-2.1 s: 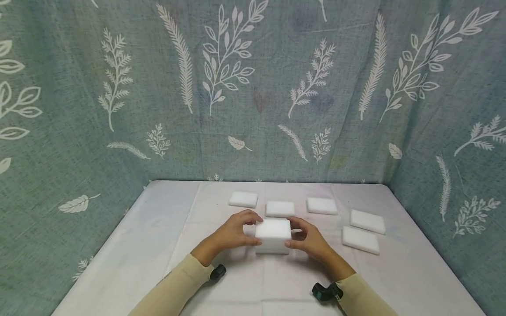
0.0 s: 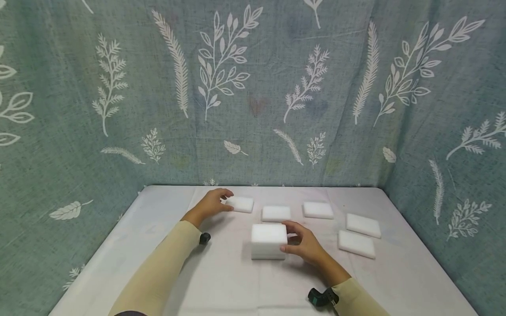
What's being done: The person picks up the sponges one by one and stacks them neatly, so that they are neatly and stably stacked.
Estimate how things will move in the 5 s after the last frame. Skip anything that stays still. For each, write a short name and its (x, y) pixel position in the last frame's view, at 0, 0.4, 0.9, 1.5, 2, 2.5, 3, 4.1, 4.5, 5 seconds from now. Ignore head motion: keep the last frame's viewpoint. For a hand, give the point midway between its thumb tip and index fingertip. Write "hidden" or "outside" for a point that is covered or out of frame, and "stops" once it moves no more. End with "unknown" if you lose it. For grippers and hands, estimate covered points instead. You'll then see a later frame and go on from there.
white rectangular sponge: (240, 204) (239, 204) (240, 203) (241, 203) (240, 200) (240, 202) (242, 203) (247, 206) (251, 208) (259, 214)
left hand: (225, 201) (225, 202) (226, 203) (226, 203) (226, 201) (226, 203) (227, 204) (231, 209) (235, 210) (241, 216)

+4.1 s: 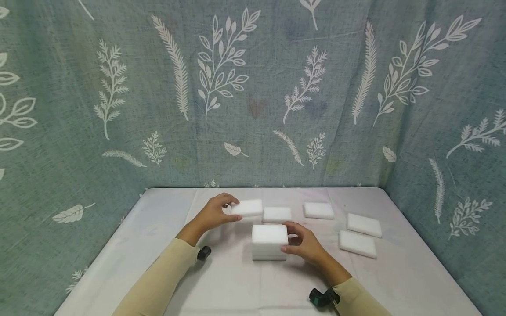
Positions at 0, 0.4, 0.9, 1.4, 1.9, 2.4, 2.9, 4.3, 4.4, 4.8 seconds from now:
white rectangular sponge: (247, 207) (251, 209) (259, 215) (264, 223) (268, 226) (270, 229) stops
left hand: (232, 210) (236, 212) (241, 218) (248, 226) (251, 228) stops

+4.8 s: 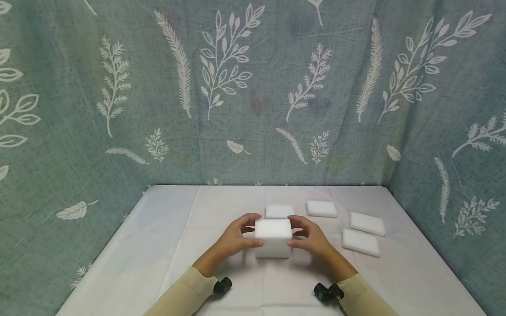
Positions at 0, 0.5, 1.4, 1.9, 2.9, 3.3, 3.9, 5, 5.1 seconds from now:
right hand: (277, 229) (276, 231) (277, 230) (277, 230) (277, 229) (284, 220) (284, 210) (277, 211) (276, 211)

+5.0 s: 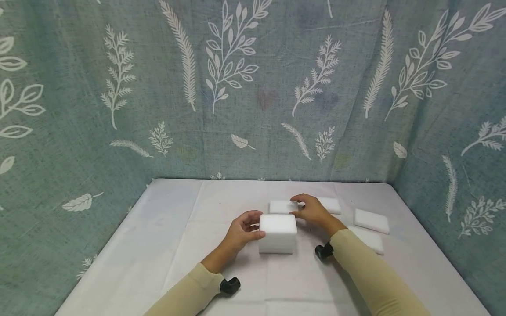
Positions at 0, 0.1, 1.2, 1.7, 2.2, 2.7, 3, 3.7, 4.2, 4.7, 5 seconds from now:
right hand: (280, 206) (280, 207) (282, 209) (284, 210) (285, 211) (285, 207) (284, 205) (284, 208) (283, 213) (282, 218) (280, 220)

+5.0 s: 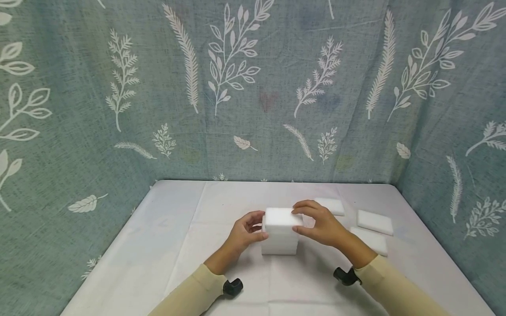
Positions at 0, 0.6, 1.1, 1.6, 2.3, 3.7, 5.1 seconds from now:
right hand: (283, 221) (281, 223) (280, 223) (280, 224) (280, 224) (294, 207) (314, 203)

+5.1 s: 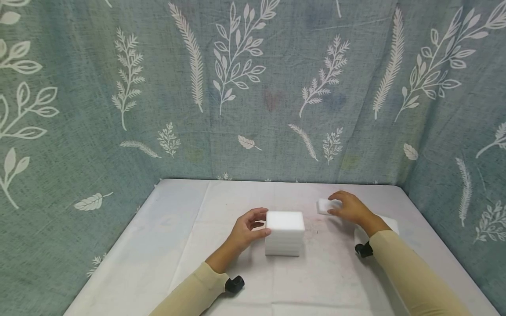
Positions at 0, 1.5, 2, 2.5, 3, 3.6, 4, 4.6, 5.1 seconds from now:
white rectangular sponge: (330, 207) (331, 207) (329, 210) (326, 207) (321, 205) (316, 201) (308, 204) (299, 209) (295, 213)
right hand: (318, 204) (325, 208) (322, 211) (318, 209) (313, 206) (307, 203) (301, 205) (293, 210) (288, 213)

